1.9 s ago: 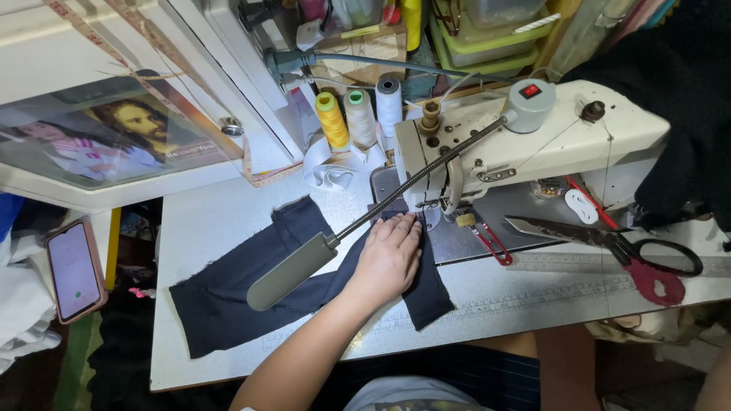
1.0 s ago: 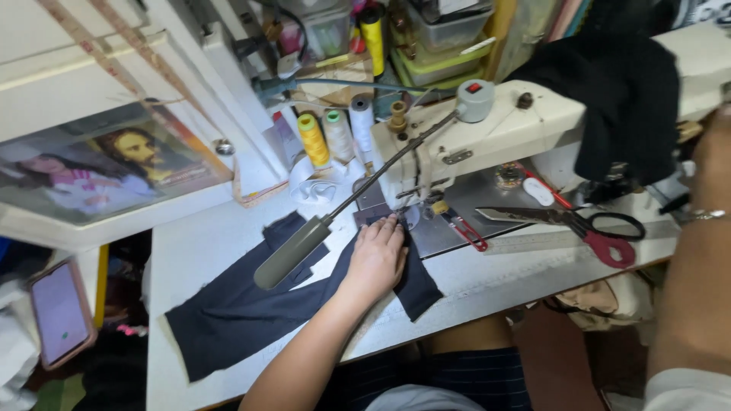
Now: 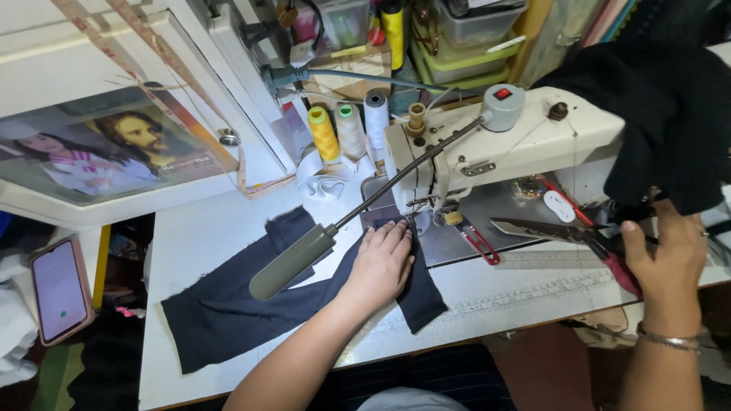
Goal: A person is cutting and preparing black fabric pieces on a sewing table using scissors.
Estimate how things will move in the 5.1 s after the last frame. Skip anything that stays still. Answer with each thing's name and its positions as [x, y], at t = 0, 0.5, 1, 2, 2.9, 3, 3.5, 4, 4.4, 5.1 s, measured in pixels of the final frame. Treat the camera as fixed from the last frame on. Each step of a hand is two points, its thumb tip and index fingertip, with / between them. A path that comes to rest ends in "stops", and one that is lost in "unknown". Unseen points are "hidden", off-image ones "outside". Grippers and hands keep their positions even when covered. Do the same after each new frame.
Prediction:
left hand: [412, 257]/[411, 234] [412, 257]/[410, 232] [412, 254]/[409, 228] [414, 258]/[412, 233] [411, 265]/[409, 250] [416, 275]/[411, 258] [409, 266]/[409, 269] [409, 258]/[409, 259] [408, 264]/[413, 269] [415, 266]/[415, 271]
right hand: [629, 223]/[655, 192] [624, 223]/[653, 193] [625, 221]/[650, 197] [628, 216]/[651, 191] [471, 317]/[468, 298] [434, 320]/[432, 291] [414, 323]/[417, 294] [411, 322]/[413, 294] stops

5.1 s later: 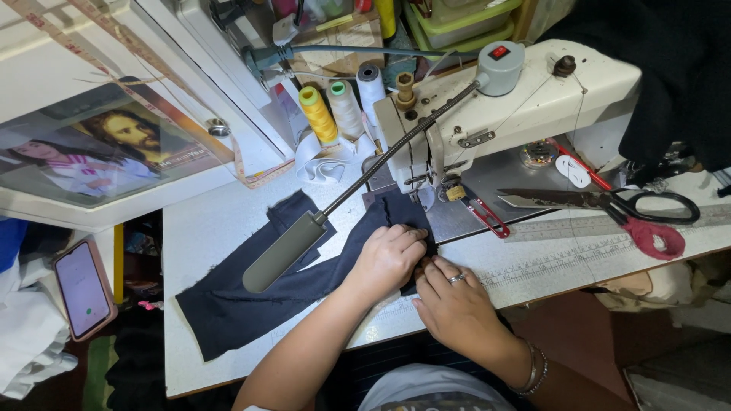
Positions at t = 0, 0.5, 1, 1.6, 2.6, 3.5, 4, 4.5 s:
dark navy fabric piece: [314, 277] [314, 278] [311, 273] [311, 268] [310, 267] stops
left hand: [419, 245]/[419, 250] [415, 245]/[418, 247] [410, 235]/[415, 234] [409, 221]/[411, 225] [410, 222]/[409, 229] [409, 222]/[411, 226] [403, 222]/[408, 224] [392, 218]/[407, 214]
right hand: [414, 299]/[417, 273] [410, 297]/[415, 270] [405, 289]/[412, 260] [402, 280]/[409, 248] [402, 282]/[410, 249] [402, 283]/[409, 245] [408, 284]/[411, 244] [681, 192]/[700, 168]

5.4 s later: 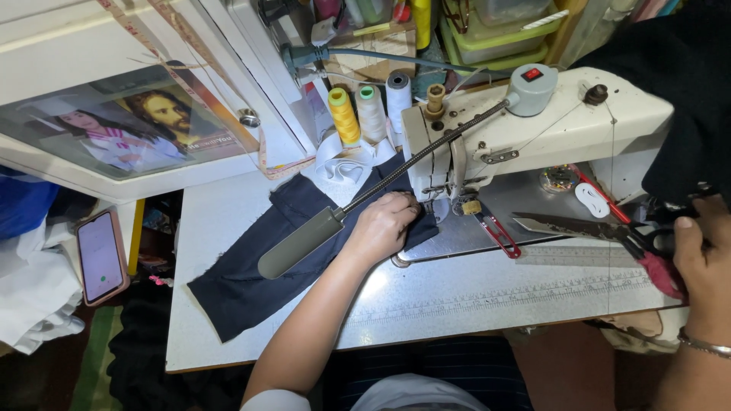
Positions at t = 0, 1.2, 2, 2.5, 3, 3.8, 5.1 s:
left hand: [399, 216]/[417, 213] [403, 221]/[421, 220] [406, 218]/[422, 208] [406, 217]/[421, 209] [406, 222]/[421, 214] [409, 225]/[421, 216] [416, 229]/[423, 216]
right hand: [684, 218]/[692, 195] [687, 204]/[707, 191] [689, 205]/[701, 226] [689, 207]/[688, 206] [683, 207]/[680, 217] [700, 199]/[706, 210] unknown

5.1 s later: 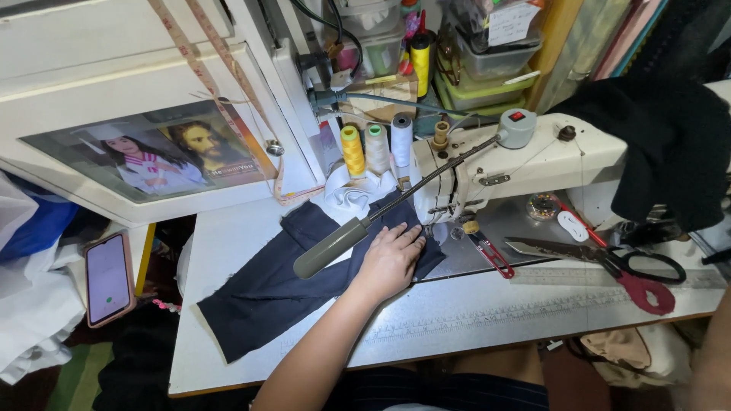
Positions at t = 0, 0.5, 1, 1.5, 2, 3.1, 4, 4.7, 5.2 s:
dark navy fabric piece: [326, 272] [322, 291] [311, 310] [299, 304] [296, 299] [295, 286] [301, 302] stops
small red thread snips: [492, 255] [492, 255] [492, 255] [484, 248] [436, 266] [447, 268] [435, 279] stops
left hand: [417, 256]/[424, 244] [411, 276]/[420, 263] [403, 307]/[408, 288] [411, 285]/[411, 268] [408, 278]/[424, 258] [377, 251]/[367, 237] [426, 284]/[425, 253] [424, 277]/[426, 247] [425, 271]/[429, 242]

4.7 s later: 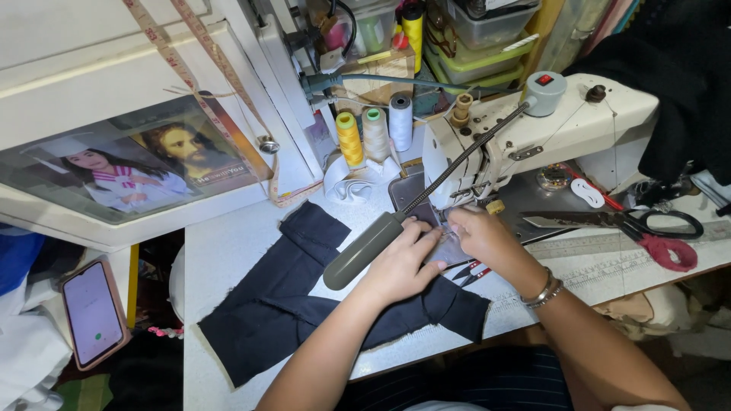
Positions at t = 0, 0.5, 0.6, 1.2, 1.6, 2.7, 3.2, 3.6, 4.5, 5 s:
small red thread snips: [472, 272] [472, 272] [472, 272] [472, 272] [472, 272] [465, 254] [436, 247] [445, 232] [487, 224] [487, 233]
left hand: [445, 266]/[442, 234] [448, 260]/[447, 229] [448, 260]/[447, 229] [401, 250]/[381, 237] [402, 255]/[386, 254] [407, 259]/[417, 231] [415, 266]/[423, 216] [419, 270]/[423, 228] [431, 272]/[425, 262] [424, 271]/[439, 246]
right hand: [458, 228]/[446, 225] [467, 232]/[451, 230] [469, 227]/[454, 226] [473, 215]/[467, 205] [464, 210]/[462, 203] [479, 260]/[466, 248] [417, 252]/[419, 237] [430, 234]/[433, 238] [465, 216]/[467, 224] [466, 221]/[469, 227]

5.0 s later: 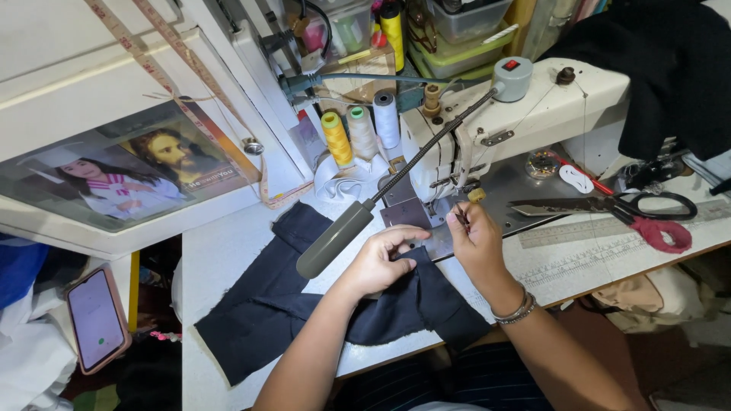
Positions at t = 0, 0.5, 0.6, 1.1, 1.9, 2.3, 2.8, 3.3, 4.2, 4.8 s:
dark navy fabric piece: [305, 304] [306, 306] [306, 306] [306, 305] [306, 307] [310, 311] [361, 315] stops
small red thread snips: [463, 217] [444, 218] [448, 216] [454, 250] [454, 242] [466, 226] [680, 189] [638, 227] [571, 287] [519, 260]
left hand: [414, 262]/[427, 237] [416, 273]/[431, 243] [416, 271]/[430, 238] [414, 268]/[429, 233] [416, 271]/[432, 229] [418, 274]/[435, 230] [408, 266]/[417, 231] [405, 266]/[419, 236] [394, 261]/[414, 232] [392, 262]/[412, 236]
right hand: [453, 211]/[456, 217] [440, 219]/[446, 219] [436, 221]/[443, 213] [447, 257]/[451, 258] [437, 248]/[436, 242] [442, 235]/[447, 238] [647, 185]/[650, 182] [677, 198]/[685, 164] [556, 297]/[567, 268] [627, 297]/[643, 290]

